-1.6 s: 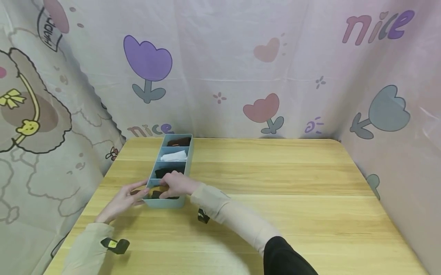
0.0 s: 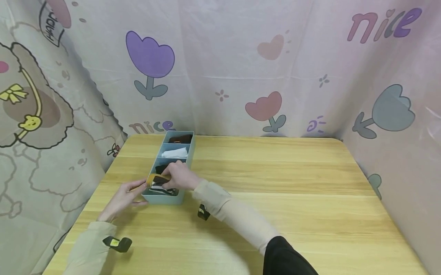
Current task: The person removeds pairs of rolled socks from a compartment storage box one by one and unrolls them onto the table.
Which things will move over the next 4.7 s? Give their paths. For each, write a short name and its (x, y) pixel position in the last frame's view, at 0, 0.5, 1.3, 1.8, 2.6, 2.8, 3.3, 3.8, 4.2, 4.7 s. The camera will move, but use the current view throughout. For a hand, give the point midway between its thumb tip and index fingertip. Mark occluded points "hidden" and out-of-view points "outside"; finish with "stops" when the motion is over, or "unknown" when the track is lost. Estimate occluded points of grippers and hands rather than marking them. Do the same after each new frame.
mustard sock with striped cuff: (159, 183) (166, 174) (221, 177) (232, 180) (236, 182) (238, 182) (240, 183) (238, 183) (236, 183) (234, 186)
left hand: (142, 183) (143, 183) (139, 180) (189, 178) (230, 183) (230, 182) (228, 183) (224, 189) (222, 190) (222, 202)
right hand: (155, 184) (161, 173) (215, 176) (227, 179) (229, 182) (231, 181) (237, 179) (236, 182) (236, 181) (237, 177)

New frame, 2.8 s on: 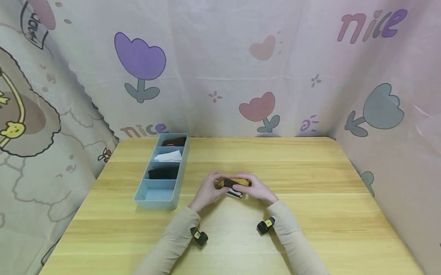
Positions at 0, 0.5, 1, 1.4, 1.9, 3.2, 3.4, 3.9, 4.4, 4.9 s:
left hand: (225, 185) (223, 186) (220, 191) (217, 193) (218, 205) (220, 210) stops
right hand: (227, 183) (233, 180) (231, 184) (231, 183) (232, 179) (228, 181) (228, 177) (226, 169) stops

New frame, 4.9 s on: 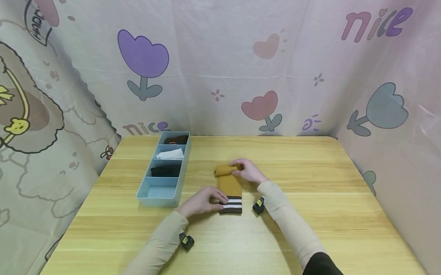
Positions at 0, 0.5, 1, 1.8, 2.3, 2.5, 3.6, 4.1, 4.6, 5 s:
mustard sock with striped cuff: (229, 186) (229, 184) (229, 182) (229, 180) stops
right hand: (226, 170) (226, 166) (226, 157) (222, 156) (222, 157) (223, 151) (218, 155) (216, 153) (216, 149) (221, 149)

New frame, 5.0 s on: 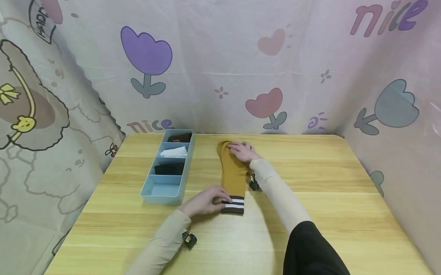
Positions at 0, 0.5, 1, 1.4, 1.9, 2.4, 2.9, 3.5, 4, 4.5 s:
mustard sock with striped cuff: (234, 176) (235, 176) (233, 173) (233, 171) (234, 170) (236, 169) (237, 171) (234, 171) (229, 171) (226, 169)
left hand: (224, 207) (222, 207) (211, 199) (205, 194) (205, 189) (205, 177) (212, 166) (213, 154) (213, 151) (214, 149)
right hand: (224, 147) (231, 148) (242, 149) (250, 152) (256, 162) (260, 170) (260, 182) (254, 191) (243, 195) (237, 191)

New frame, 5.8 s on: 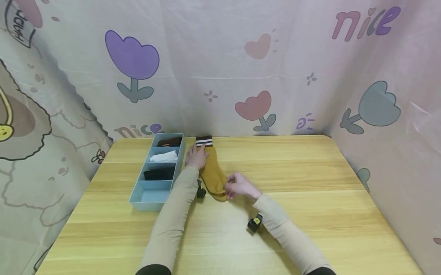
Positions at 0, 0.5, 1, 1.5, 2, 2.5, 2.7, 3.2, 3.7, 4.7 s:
mustard sock with striped cuff: (213, 172) (215, 169) (215, 169) (215, 169) (215, 170) (215, 166) (219, 162) (233, 161) stops
left hand: (201, 148) (199, 148) (198, 150) (197, 152) (197, 151) (193, 143) (198, 140) (212, 142) (215, 144) (216, 152)
right hand: (220, 190) (229, 184) (231, 184) (230, 184) (230, 184) (230, 182) (236, 180) (255, 176) (258, 179) (252, 182)

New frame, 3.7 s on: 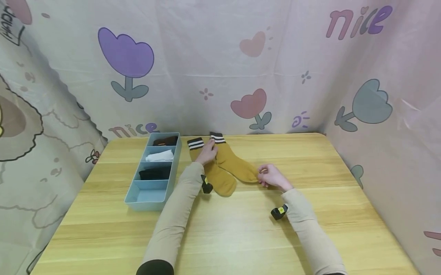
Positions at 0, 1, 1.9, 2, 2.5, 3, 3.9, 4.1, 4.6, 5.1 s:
left hand: (211, 143) (212, 151) stops
right hand: (254, 177) (248, 181) (248, 183) (248, 182) (250, 182) (253, 181) (254, 169) (255, 165) (260, 162) (270, 162)

